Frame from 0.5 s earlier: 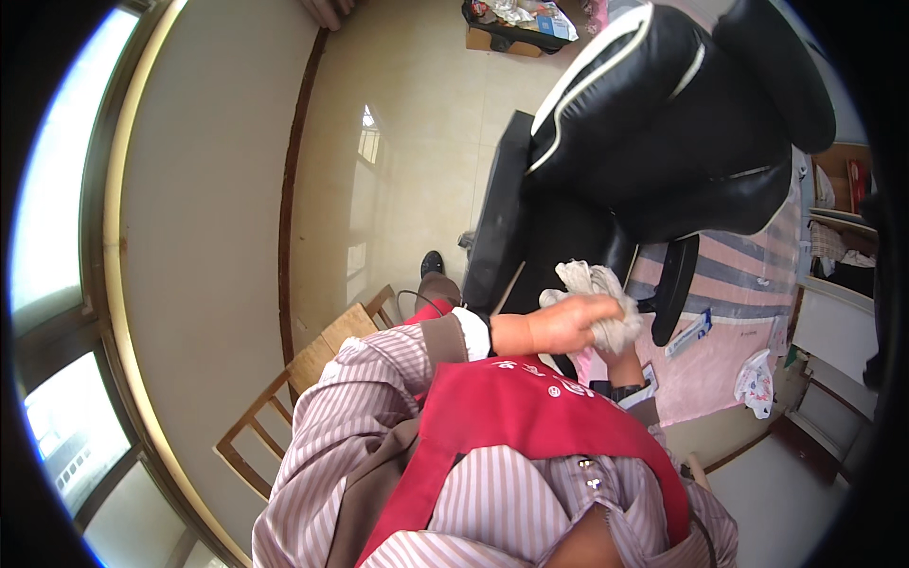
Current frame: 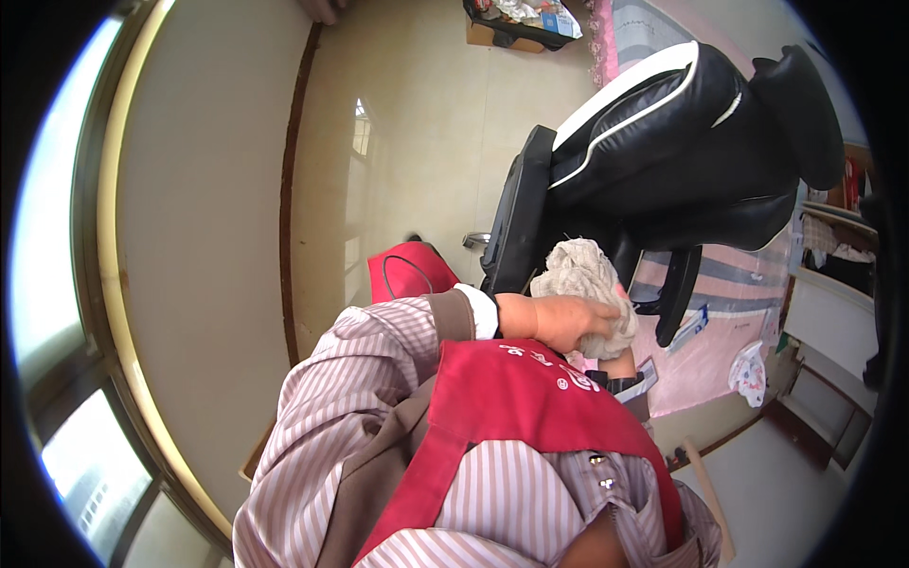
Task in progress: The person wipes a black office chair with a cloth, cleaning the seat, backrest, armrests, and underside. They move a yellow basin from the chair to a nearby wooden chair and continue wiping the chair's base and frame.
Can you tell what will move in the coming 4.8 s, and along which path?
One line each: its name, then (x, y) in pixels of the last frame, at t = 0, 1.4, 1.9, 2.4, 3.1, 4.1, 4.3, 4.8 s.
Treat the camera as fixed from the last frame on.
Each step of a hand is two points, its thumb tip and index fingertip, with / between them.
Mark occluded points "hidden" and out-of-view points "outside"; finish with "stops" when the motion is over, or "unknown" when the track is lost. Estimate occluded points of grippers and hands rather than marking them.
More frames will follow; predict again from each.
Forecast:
beige cleaning cloth: (587, 288) (504, 229) (382, 254) (298, 295) (353, 350) (315, 365) (314, 351) (320, 349)
yellow-orange plastic basin: hidden hidden (394, 423) (394, 423) (393, 413) (438, 412) (470, 401) (522, 390)
clear jar with green lid: hidden hidden (388, 438) (388, 438) (386, 430) (414, 437) (443, 436) (501, 424)
left hand: (576, 342)/(609, 338) (440, 102)/(452, 101) (426, 88)/(434, 95) (458, 189)/(464, 194) (394, 209)/(399, 209) (451, 333)/(458, 335) (478, 329)/(482, 333) (525, 322)/(526, 325)
right hand: (606, 313)/(604, 294) (503, 217)/(506, 213) (394, 250)/(399, 255) (322, 306)/(314, 309) (365, 375)/(363, 366) (343, 398)/(348, 374) (325, 390)/(336, 365) (331, 382)/(341, 362)

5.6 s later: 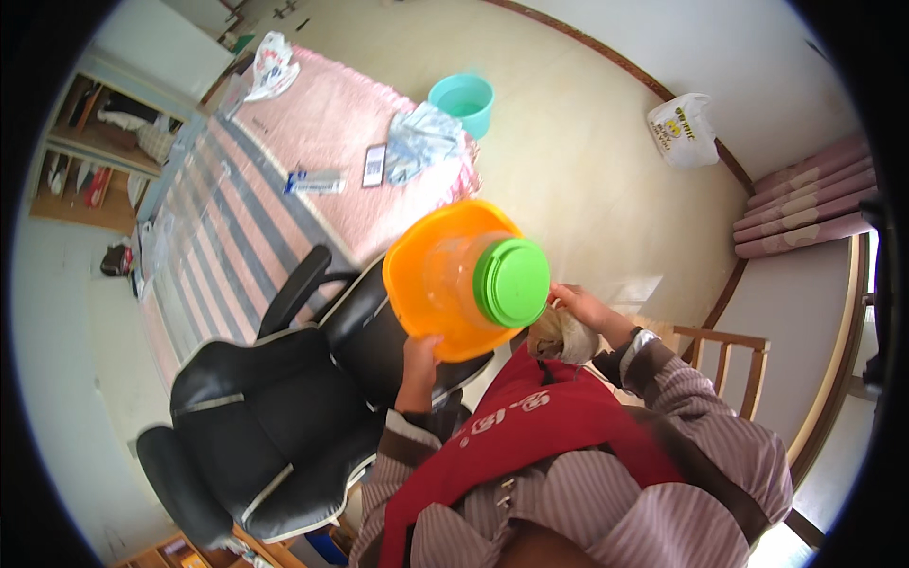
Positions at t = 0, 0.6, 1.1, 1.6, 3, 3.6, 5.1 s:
beige cleaning cloth: (561, 337) (577, 270) (646, 190) (709, 180) (728, 185) (708, 183) (694, 166)
yellow-orange plastic basin: (452, 278) (495, 202) (611, 94) (731, 107) (742, 147) (724, 137) (703, 123)
clear jar with green lid: (486, 280) (508, 192) (643, 99) (746, 97) (747, 147) (727, 129) (703, 110)
white printed plastic bag: (683, 132) (683, 132) (683, 132) (683, 132) (686, 132) (683, 122) (687, 108)
left hand: (436, 337)/(435, 324) (457, 270)/(453, 256) (563, 125)/(561, 123) (658, 92)/(652, 95) (678, 133)/(681, 136) (680, 132)/(683, 135) (690, 97)/(686, 96)
right hand: (550, 287)/(545, 297) (544, 231)/(540, 233) (632, 152)/(627, 161) (717, 164)/(711, 165) (737, 188)/(733, 194) (715, 178)/(710, 182) (697, 161)/(697, 166)

